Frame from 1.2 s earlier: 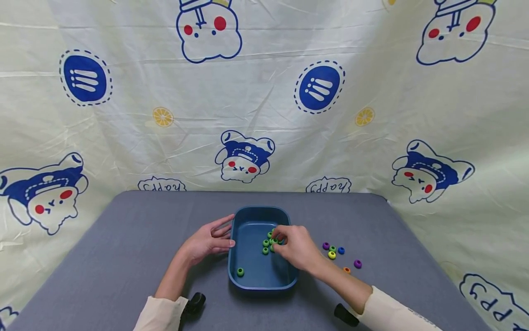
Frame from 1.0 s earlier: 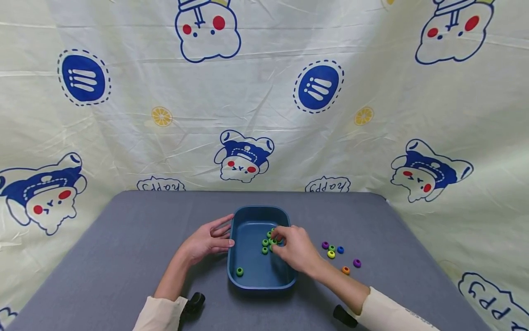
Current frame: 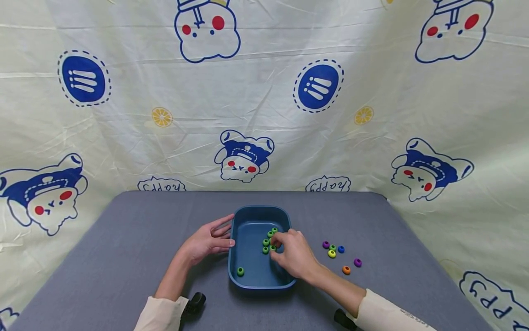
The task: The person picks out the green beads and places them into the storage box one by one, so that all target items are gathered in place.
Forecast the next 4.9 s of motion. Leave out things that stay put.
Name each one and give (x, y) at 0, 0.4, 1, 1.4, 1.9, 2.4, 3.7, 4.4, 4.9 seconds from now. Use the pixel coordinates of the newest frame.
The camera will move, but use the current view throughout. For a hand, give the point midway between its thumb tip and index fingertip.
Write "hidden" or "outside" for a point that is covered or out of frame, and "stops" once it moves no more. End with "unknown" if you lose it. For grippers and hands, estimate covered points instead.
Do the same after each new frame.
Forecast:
right hand: (279, 248) (279, 249) (279, 250) (279, 250) (279, 248) (285, 237) (337, 237) (342, 247) (341, 248)

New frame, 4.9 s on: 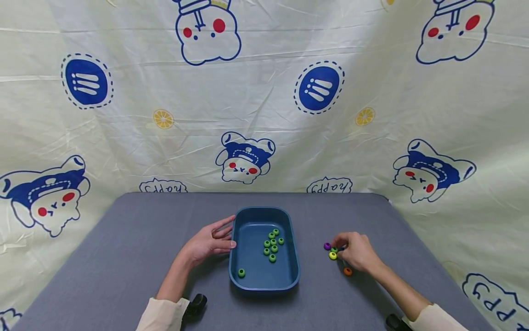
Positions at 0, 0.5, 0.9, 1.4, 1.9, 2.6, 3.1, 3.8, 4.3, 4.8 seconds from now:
green bead: (334, 249) (334, 251) (335, 250) (334, 250) (334, 250) (318, 233) (296, 229) (282, 241) (280, 245) (280, 247)
right hand: (342, 250) (342, 251) (341, 250) (342, 250) (341, 250) (325, 233) (303, 229) (289, 241) (287, 246) (287, 248)

